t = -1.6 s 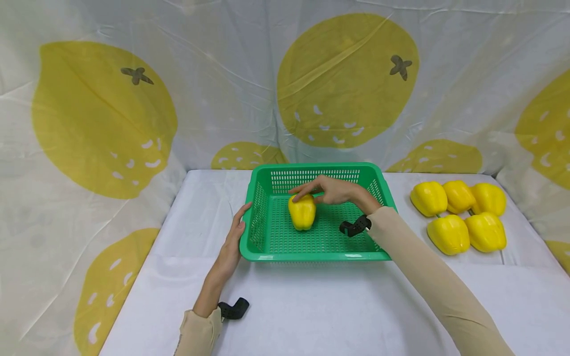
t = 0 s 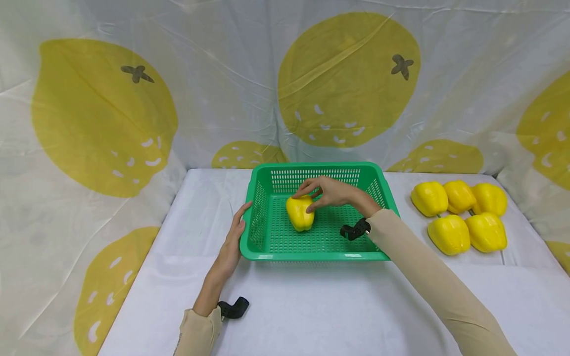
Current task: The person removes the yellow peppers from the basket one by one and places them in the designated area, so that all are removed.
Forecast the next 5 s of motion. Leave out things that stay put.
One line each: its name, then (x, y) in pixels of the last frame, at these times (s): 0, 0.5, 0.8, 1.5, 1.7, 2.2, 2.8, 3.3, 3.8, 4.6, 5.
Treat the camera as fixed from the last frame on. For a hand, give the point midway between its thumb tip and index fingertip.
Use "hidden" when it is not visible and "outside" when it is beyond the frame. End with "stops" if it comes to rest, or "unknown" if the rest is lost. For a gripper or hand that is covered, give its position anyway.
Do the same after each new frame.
yellow bell pepper: (300, 213) (302, 211) (304, 210) (306, 210) (305, 210) (304, 211) (305, 211) (306, 210) (308, 199) (342, 180) (377, 180)
right hand: (294, 207) (296, 203) (296, 202) (294, 201) (295, 204) (291, 209) (292, 210) (292, 207) (295, 193) (333, 170) (371, 171)

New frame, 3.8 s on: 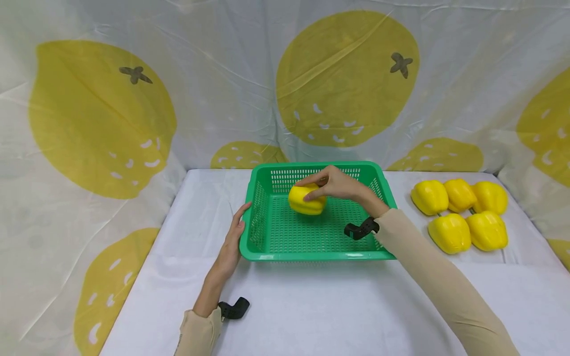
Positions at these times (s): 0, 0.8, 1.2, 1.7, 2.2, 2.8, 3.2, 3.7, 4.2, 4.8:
yellow bell pepper: (307, 199) (341, 180) (377, 179) (440, 186) (491, 202) (523, 217) (527, 225) (532, 235) stops
right hand: (294, 193) (332, 170) (370, 170) (437, 177) (490, 188) (532, 202) unknown

